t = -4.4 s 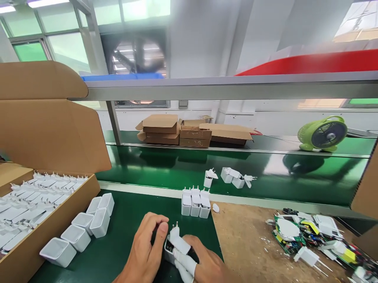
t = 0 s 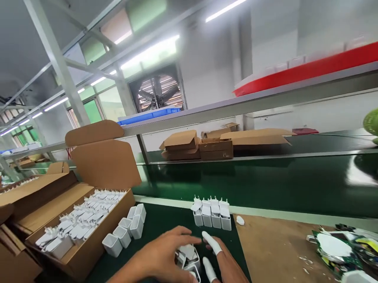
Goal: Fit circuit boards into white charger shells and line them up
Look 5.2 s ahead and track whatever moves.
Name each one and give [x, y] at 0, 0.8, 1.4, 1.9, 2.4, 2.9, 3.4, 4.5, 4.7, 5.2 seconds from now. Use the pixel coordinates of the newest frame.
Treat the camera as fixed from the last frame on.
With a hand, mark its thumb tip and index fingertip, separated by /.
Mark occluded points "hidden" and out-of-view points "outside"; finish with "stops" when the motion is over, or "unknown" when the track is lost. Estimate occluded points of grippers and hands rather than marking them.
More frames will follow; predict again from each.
white charger: [188, 255] [181, 243] [176, 241] [178, 243] [176, 237] [189, 217] stops
white charger: hidden [178, 261] [178, 261] [178, 261] [178, 261] [178, 261] [169, 256] [172, 247] [173, 250] [182, 220]
left hand: outside/[201, 244] [173, 222]/[179, 228] [175, 223]/[173, 230] [174, 220]/[173, 229] [184, 242]/[183, 227] [187, 216]/[183, 195] [169, 261]/[175, 248] [176, 253]/[173, 250] [176, 261]/[172, 254] [182, 220]/[180, 214]
right hand: [214, 275]/[201, 235] [180, 243]/[176, 228] [188, 253]/[188, 247] [185, 255]/[189, 246] [186, 256]/[187, 248] [182, 245]/[181, 242] [177, 260]/[176, 259] [182, 270]/[183, 259] [183, 272]/[181, 258] [186, 252]/[185, 246]

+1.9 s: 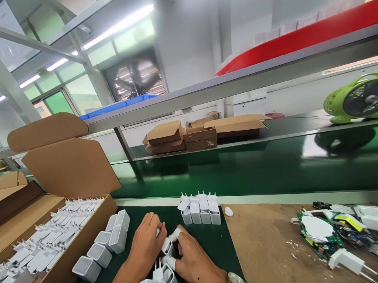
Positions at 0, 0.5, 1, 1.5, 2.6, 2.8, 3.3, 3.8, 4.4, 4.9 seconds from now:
white charger: [167, 246] [164, 241] [177, 215] stops
white charger: [165, 275] [165, 275] [165, 275] [155, 272] [160, 255] [161, 258] [169, 221] [167, 217] stops
white charger: hidden hidden hidden outside outside outside outside outside [159, 278] [158, 267]
left hand: [161, 222]/[160, 233] [172, 247]/[171, 229] [175, 216]/[169, 192] [155, 278]/[162, 259] [164, 262]/[161, 258] [165, 270]/[161, 262] [170, 222]/[168, 214] outside [162, 256]/[164, 250] [157, 267]/[155, 264]
right hand: [175, 260]/[179, 250] [176, 260]/[177, 253] [171, 249]/[170, 246] [165, 273]/[165, 269] [172, 278]/[173, 266] [173, 280]/[171, 264] [176, 257]/[174, 251] [173, 262]/[169, 255] outside/[165, 260] [169, 277]/[167, 263]

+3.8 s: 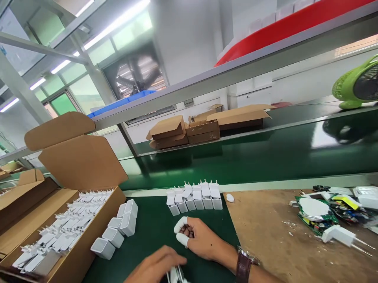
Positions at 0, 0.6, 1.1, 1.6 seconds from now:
white charger: [176, 276] [167, 254] [166, 246] [166, 251]
left hand: outside/[190, 260] [168, 235]/[170, 232] [165, 244]/[162, 242] [162, 260]/[168, 258]
right hand: [179, 242]/[175, 236] [176, 265]/[171, 241] [176, 254]/[174, 243] [177, 262]/[171, 246]

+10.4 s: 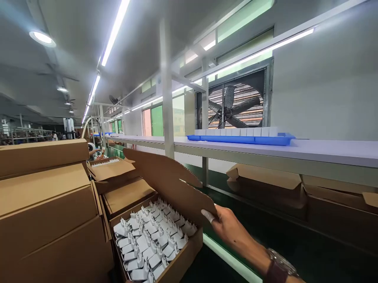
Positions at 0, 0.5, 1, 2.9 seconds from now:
open cardboard box of white chargers: [155, 236] [207, 270] outside [192, 244]
right hand: [204, 211]/[202, 213] [290, 229]/[287, 226] [324, 243]/[317, 236] unknown

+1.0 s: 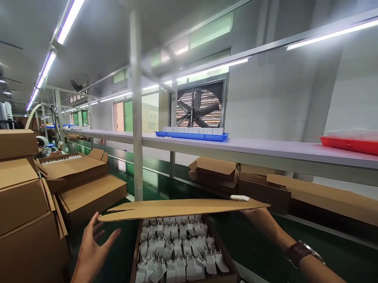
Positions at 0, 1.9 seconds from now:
open cardboard box of white chargers: [180, 248] [154, 222]
left hand: [119, 224]/[104, 214] [135, 184]/[132, 189]

